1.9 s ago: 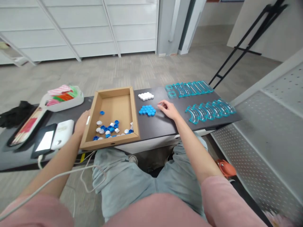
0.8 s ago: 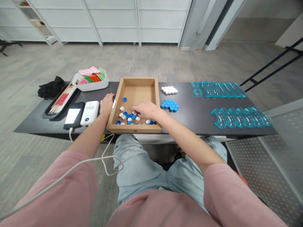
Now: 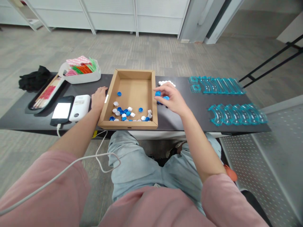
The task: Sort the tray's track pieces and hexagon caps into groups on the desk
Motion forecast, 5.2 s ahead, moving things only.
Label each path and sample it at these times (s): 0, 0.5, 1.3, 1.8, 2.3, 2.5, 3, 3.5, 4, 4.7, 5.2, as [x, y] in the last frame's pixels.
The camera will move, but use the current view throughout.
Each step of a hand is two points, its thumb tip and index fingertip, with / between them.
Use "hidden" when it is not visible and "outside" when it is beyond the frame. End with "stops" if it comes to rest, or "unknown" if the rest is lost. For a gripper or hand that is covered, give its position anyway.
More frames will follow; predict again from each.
blue hexagon cap: [158, 93] [166, 111] [163, 110] [164, 107] [164, 106] stops
right hand: [155, 98]/[153, 92] [165, 112]/[164, 109] [164, 111]/[163, 108] [166, 108]/[165, 106] [164, 109]/[164, 107] [164, 112]/[162, 110] [164, 115]/[162, 109] stops

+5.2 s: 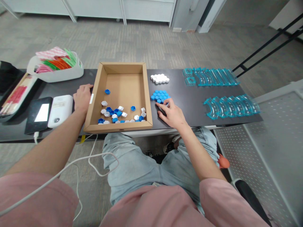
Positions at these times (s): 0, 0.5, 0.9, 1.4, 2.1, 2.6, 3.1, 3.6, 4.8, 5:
blue hexagon cap: [133, 108] [133, 108] [133, 108] [133, 108] [133, 108] [131, 106] [129, 103] [158, 100] [154, 106] [154, 105]
right hand: [159, 111]/[156, 104] [159, 111]/[157, 105] [159, 111]/[157, 105] [158, 111]/[156, 104] [158, 108]/[154, 106] [130, 105]/[131, 104] [127, 105]/[128, 106] [157, 102]/[156, 99] [156, 108]/[155, 104] [156, 112]/[154, 108]

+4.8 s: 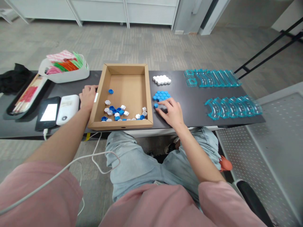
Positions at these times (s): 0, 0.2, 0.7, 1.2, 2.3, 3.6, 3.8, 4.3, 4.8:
blue hexagon cap: [156, 106] [156, 105] [156, 104] [156, 104] [157, 102] stops
right hand: [158, 108]/[157, 105] [157, 112]/[156, 108] [158, 112]/[156, 108] [157, 112]/[156, 107] [158, 112]/[156, 104] [158, 111]/[156, 102] [158, 111]/[156, 102] [158, 111]/[156, 103] [145, 112]/[144, 113]

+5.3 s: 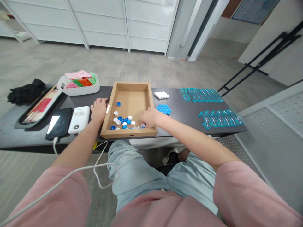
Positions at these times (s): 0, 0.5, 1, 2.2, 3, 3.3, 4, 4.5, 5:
blue hexagon cap: [157, 111] [168, 93] [174, 97] [169, 119] [168, 115] stops
right hand: [146, 126]/[146, 124] [166, 96]/[163, 93] [173, 99]/[174, 96] [169, 120]/[168, 119] [169, 117]/[166, 117] [169, 117]/[166, 117] [171, 114]/[169, 114] stops

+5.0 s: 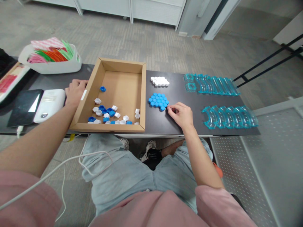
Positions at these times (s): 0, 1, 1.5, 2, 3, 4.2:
white hexagon cap: [137, 111] [137, 111] hidden hidden [170, 85] [171, 85]
right hand: [168, 108]/[167, 108] [166, 105]/[164, 105] [134, 113]/[135, 112] [124, 112]/[122, 115] [168, 87]/[168, 85] [172, 86]/[171, 85]

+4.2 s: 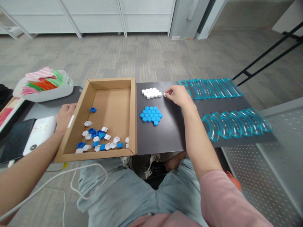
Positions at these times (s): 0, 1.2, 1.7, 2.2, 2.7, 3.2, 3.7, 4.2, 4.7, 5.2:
white hexagon cap: [165, 95] [161, 91] stops
white hexagon cap: [105, 129] [105, 129] [105, 129] [105, 129] [105, 129] [104, 130] [113, 109] [161, 83] [160, 87] [159, 88]
right hand: [165, 96]/[164, 95] [163, 90]/[161, 91] [163, 90]/[161, 91] [163, 90]/[161, 89] [146, 93]/[146, 92] [107, 129]/[104, 131] [115, 112]/[114, 108] [161, 83]/[160, 81] [160, 86]/[158, 84] [161, 86]/[158, 87]

